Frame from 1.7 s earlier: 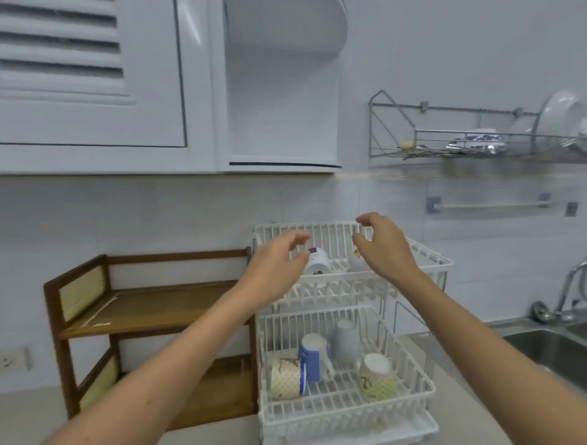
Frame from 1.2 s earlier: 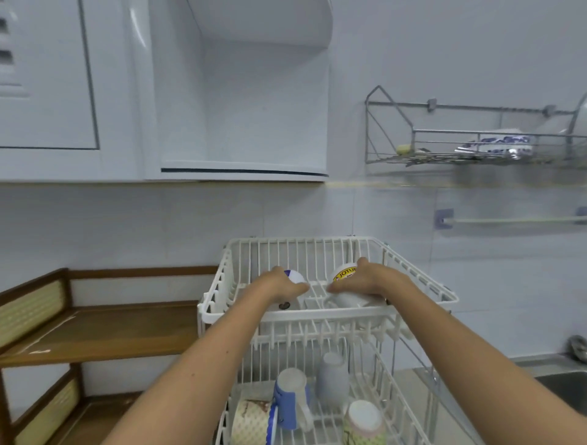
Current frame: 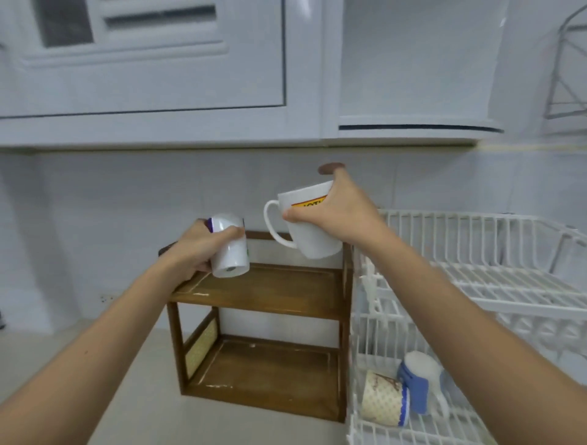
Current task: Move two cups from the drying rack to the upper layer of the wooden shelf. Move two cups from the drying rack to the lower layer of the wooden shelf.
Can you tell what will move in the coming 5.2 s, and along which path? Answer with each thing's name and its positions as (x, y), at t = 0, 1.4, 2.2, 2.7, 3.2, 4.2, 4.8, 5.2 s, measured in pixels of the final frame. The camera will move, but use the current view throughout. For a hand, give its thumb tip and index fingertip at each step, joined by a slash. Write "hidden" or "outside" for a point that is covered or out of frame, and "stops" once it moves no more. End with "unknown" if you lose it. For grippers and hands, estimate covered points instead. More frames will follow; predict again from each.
white mug with blue and red logo: (228, 246) (220, 263) stops
white Jotun mug: (310, 220) (259, 264) stops
cream patterned cup with blue base: (385, 400) (385, 400) (385, 400) (391, 407) (421, 420) outside (216, 372) (223, 357)
green patterned cup: (517, 438) (517, 438) (517, 438) (509, 442) (538, 429) outside (261, 415) (262, 367)
left hand: (244, 231)/(223, 225) (219, 272)/(204, 246) (393, 424)/(402, 380) (376, 423)/(388, 374) outside/(413, 391) outside/(374, 434) (227, 390)/(216, 349) (230, 371)/(220, 336)
right hand: (278, 212)/(313, 171) (255, 270)/(264, 232) outside/(492, 403) (525, 441)/(489, 396) (535, 444)/(496, 407) outside/(441, 423) (251, 428)/(262, 383) (255, 382)/(263, 345)

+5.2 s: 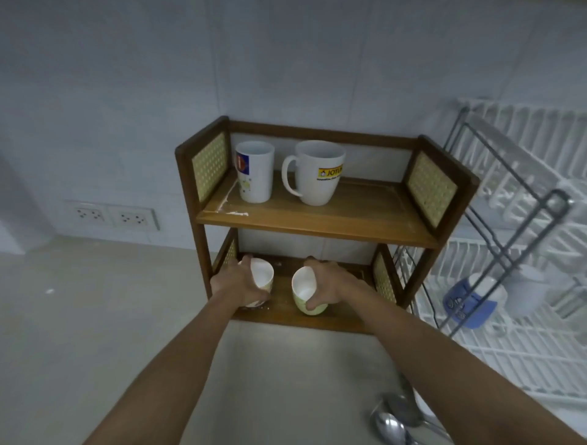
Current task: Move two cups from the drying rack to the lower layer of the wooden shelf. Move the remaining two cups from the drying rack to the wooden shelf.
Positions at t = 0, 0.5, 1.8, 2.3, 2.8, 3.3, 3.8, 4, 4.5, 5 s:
green patterned cup: (308, 291) (295, 280) stops
blue cartoon face mug: (474, 300) (474, 300) (474, 300) (478, 293) (479, 310) (500, 297) (522, 424) (422, 402) (317, 302) (341, 288)
white Jotun mug: (526, 290) (526, 290) (526, 290) (509, 298) (511, 301) (580, 298) outside outside (419, 287) (387, 182)
left hand: (271, 296)/(250, 258) (273, 287)/(251, 251) (490, 333)/(502, 327) (464, 310)/(495, 319) (492, 283)/(482, 291) (526, 328)/(501, 282) outside/(480, 389) (452, 428)/(393, 370) (315, 316)/(302, 322) (343, 300)/(324, 303)
right hand: (306, 307)/(304, 267) (299, 292)/(290, 257) (541, 327)/(529, 295) (511, 295)/(492, 278) (522, 298)/(500, 275) (549, 304)/(560, 278) outside/(565, 357) outside/(517, 368) (375, 291)/(412, 245) (360, 167)/(409, 160)

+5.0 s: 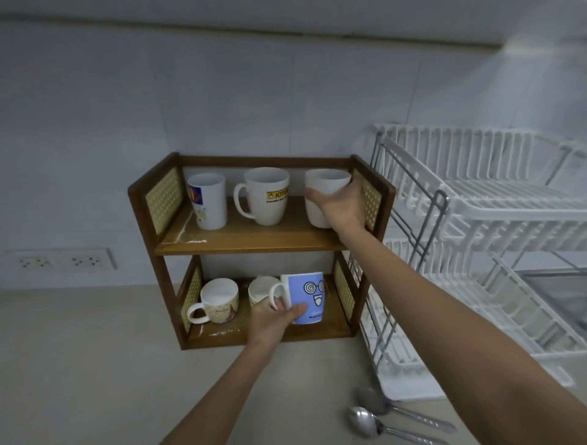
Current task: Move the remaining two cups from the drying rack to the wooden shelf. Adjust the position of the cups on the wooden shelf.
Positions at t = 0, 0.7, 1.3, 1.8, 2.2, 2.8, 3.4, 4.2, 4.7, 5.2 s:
blue cartoon face mug: (304, 297) (312, 301) stops
left hand: (305, 308)/(289, 314) (314, 319)/(297, 322) (314, 314)/(302, 298) (221, 192)/(226, 166) (223, 206)/(216, 175) (264, 184)/(250, 150) (283, 192)/(271, 160) (254, 267)/(263, 262) (229, 308)/(222, 269) (227, 306)/(225, 270)
right hand: (303, 187)/(344, 177) (325, 366)/(340, 338) (314, 376)/(335, 337) (266, 187)/(260, 167) (259, 203)/(255, 166) (292, 180)/(316, 163) (334, 195)/(302, 179) (288, 263)/(291, 263) (249, 304)/(264, 276) (267, 303)/(255, 274)

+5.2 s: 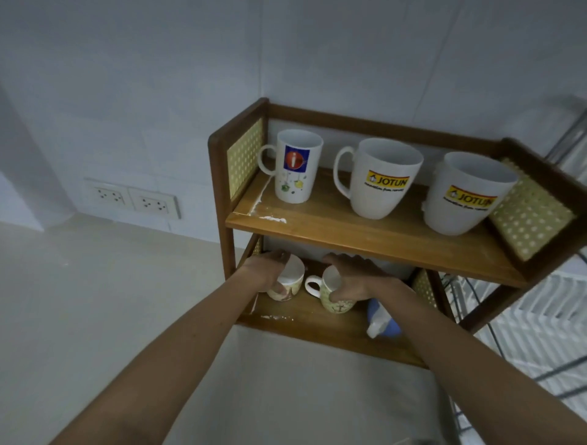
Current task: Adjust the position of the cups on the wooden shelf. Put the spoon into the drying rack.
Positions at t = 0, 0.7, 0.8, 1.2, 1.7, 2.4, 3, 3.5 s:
blue cartoon face mug: (384, 318) (393, 311) (397, 312) (399, 309) stops
metal spoon: outside outside outside outside outside outside outside (479, 344)
metal spoon: hidden outside outside outside outside outside outside (579, 366)
left hand: (285, 290)/(290, 248) (352, 302)/(340, 263) (350, 302)/(341, 263) (346, 304)/(342, 264) (370, 369)/(371, 334) outside outside (583, 393)/(569, 377)
right hand: (333, 301)/(323, 262) (386, 309)/(383, 278) (386, 316)/(388, 280) (381, 309)/(397, 280) (393, 347)/(396, 316) outside outside outside

